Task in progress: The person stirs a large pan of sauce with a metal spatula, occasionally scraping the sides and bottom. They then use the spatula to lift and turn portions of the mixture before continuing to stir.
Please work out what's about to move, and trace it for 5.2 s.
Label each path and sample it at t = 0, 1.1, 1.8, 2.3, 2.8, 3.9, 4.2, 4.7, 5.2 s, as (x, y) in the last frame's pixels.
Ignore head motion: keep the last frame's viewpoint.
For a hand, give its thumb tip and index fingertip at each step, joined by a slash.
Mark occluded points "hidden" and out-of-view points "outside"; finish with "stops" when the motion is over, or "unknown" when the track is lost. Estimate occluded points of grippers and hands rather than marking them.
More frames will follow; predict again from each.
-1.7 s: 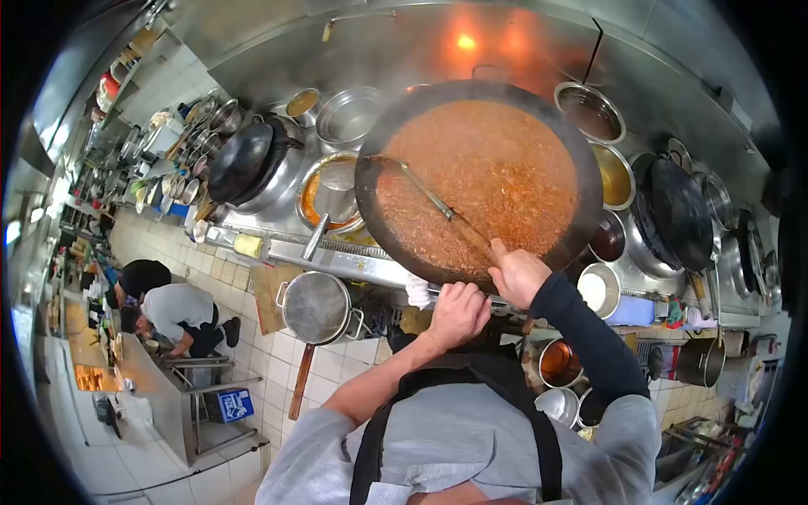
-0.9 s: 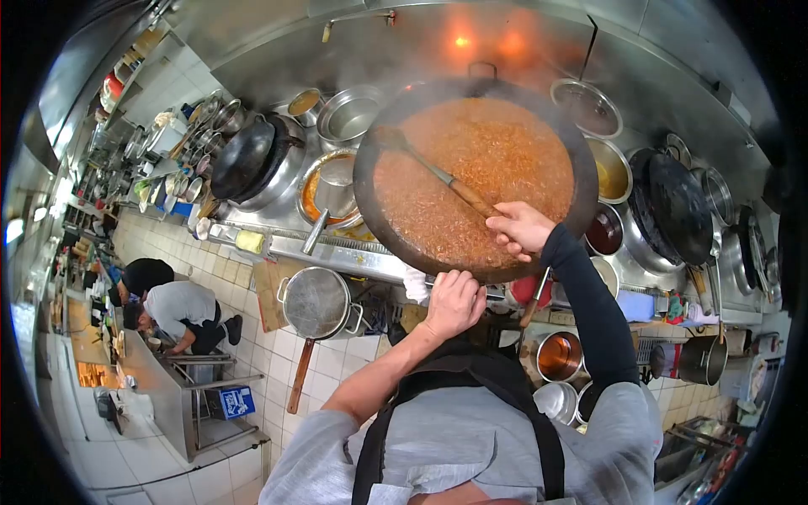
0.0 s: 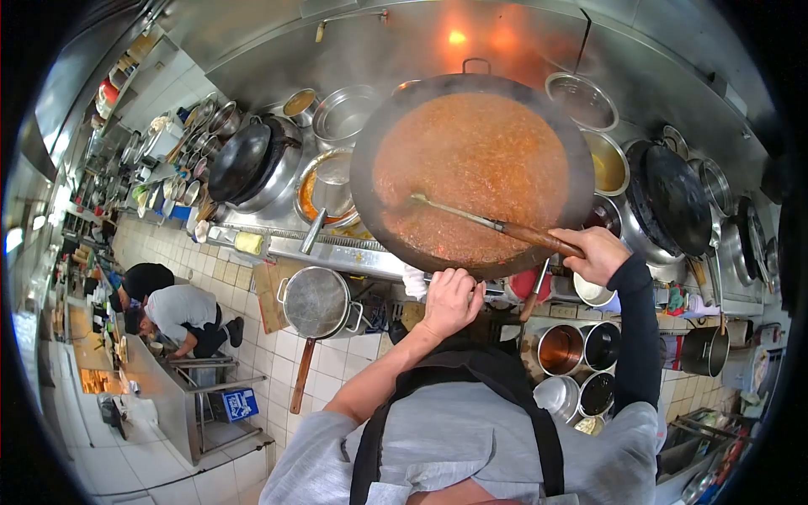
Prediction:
metal spatula with wooden handle: (486, 222) (498, 239) (519, 226) (530, 220) (564, 206) (551, 210) (548, 213) (544, 216) (531, 225)
right hand: (568, 264)/(555, 232) (550, 295)/(528, 302) (532, 295)/(532, 299) (535, 309)/(536, 301) (562, 289)/(571, 275) (570, 292)/(562, 283) (555, 293)/(564, 282) (554, 298)/(558, 288) (551, 301)/(558, 290)

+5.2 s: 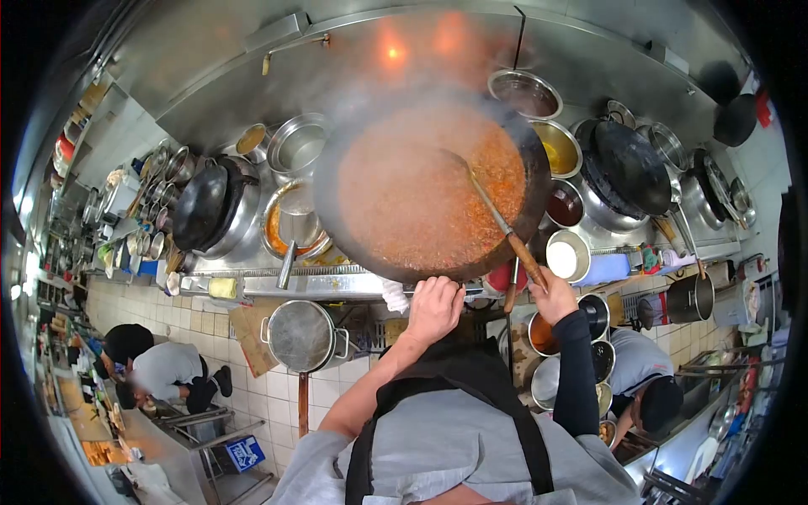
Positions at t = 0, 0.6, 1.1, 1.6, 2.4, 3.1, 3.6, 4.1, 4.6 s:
metal spatula with wooden handle: (499, 218) (503, 212) (509, 210) (510, 211) (509, 211) (508, 211) (508, 210) (508, 210) (445, 205)
right hand: (532, 285)/(537, 274) (507, 293)/(520, 274) (507, 293)/(520, 277) (506, 293)/(519, 277) (504, 292)/(517, 277) (507, 293)/(517, 278) (507, 293)/(518, 276) (506, 293)/(518, 277) (484, 281)/(481, 287)

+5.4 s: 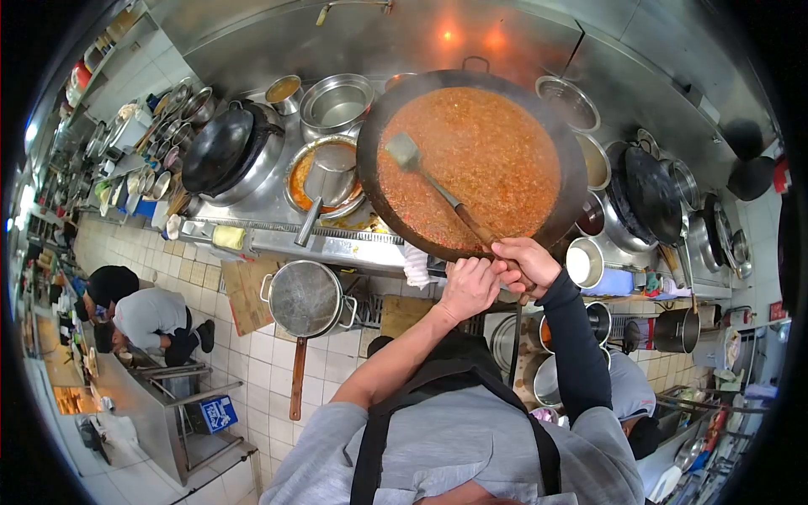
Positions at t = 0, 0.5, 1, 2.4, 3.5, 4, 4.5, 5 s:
metal spatula with wooden handle: (451, 199) (453, 197) (459, 203) (559, 190) (551, 214) (558, 208) (541, 211) (560, 198)
left hand: (499, 279)/(496, 270) (495, 282)/(494, 272) (497, 279)/(495, 272) (496, 276)/(495, 268) (507, 260)/(499, 260) stops
right hand: (495, 244)/(494, 257) (495, 256)/(489, 260) (501, 244)/(498, 253) (571, 266)/(567, 259) (557, 291)/(569, 271) (549, 283)/(559, 269) (548, 291)/(551, 278) (562, 275)/(570, 261)

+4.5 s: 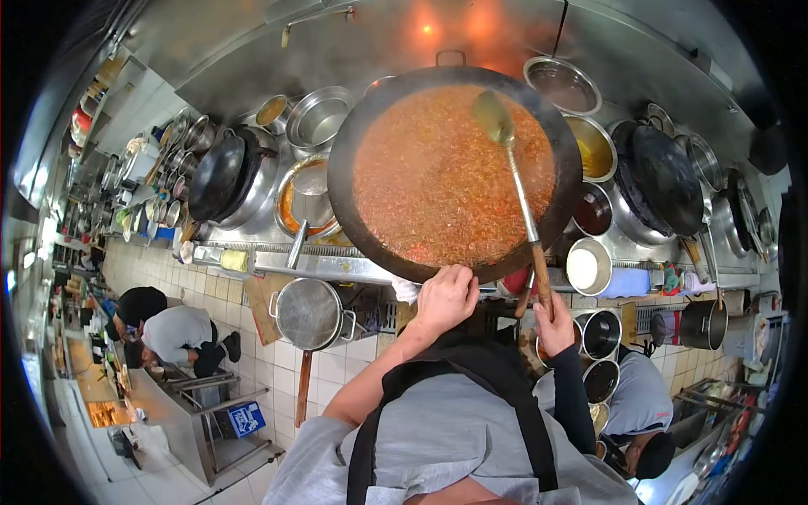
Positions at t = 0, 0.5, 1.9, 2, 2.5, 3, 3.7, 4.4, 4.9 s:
metal spatula with wooden handle: (526, 217) (545, 201) stops
right hand: (536, 308)/(541, 292) (549, 291)/(561, 273) (541, 283)/(549, 280) stops

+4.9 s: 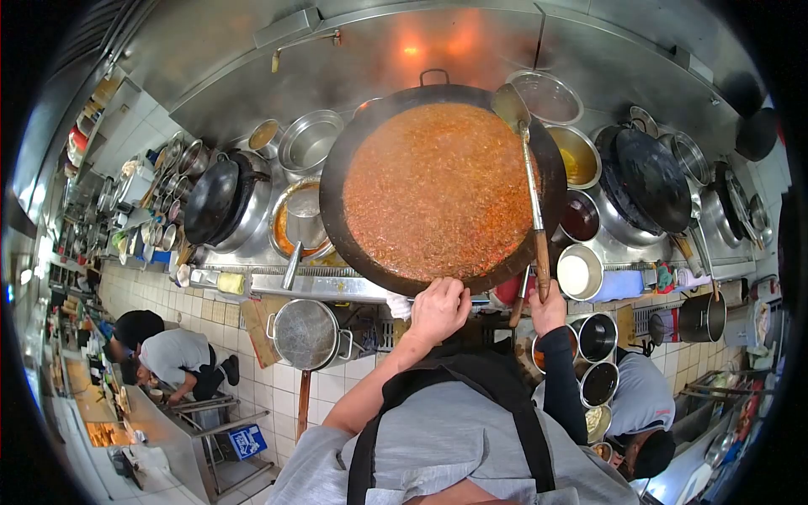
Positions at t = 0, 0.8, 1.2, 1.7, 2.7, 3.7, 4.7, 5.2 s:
metal spatula with wooden handle: (535, 207) (535, 207) (535, 207) (534, 208) (525, 204) (462, 143) (415, 193) (450, 216)
right hand: (532, 291)/(541, 288) (532, 291)/(541, 289) (531, 291)/(540, 289) (532, 292)/(539, 288) (531, 286)/(539, 283) (490, 191)/(496, 189) (478, 234)/(478, 216) (547, 224)/(526, 201)

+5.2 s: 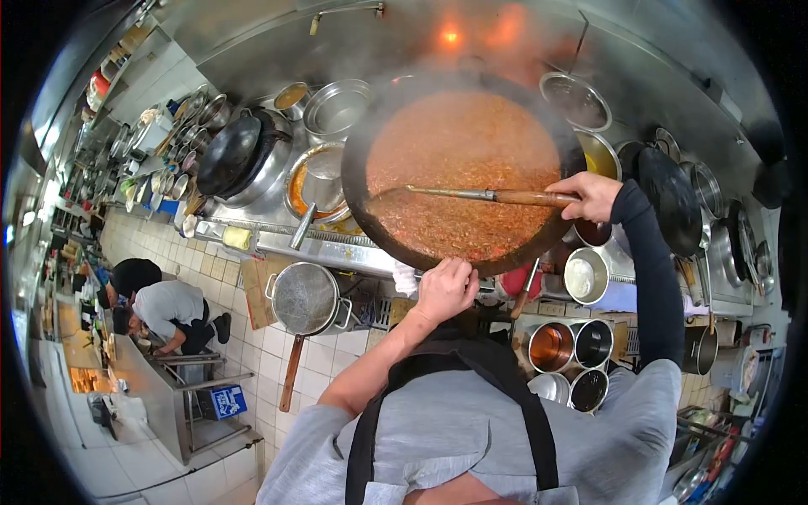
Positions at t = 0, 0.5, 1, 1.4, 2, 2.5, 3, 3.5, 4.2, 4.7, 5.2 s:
metal spatula with wooden handle: (473, 194) (558, 211) (577, 208) (506, 221) (593, 225) (602, 248) (620, 254) (628, 238) (574, 174) (506, 184) (500, 232)
left hand: (475, 274)/(465, 277) (477, 279)/(466, 282) (475, 279)/(470, 281) (470, 304)/(468, 301) (470, 302)/(469, 297) (469, 292)/(471, 288) (467, 286)/(469, 282) (475, 272)/(472, 269) stops
right hand: (567, 218)/(549, 193) (664, 210)/(638, 183) (692, 248)/(677, 214) (607, 244)/(589, 217) (703, 230)/(676, 198) (710, 269)/(691, 237) (727, 278)/(715, 246) (726, 280)/(717, 244) (615, 206)/(606, 186) (528, 218)/(524, 197) (550, 284)/(547, 261)

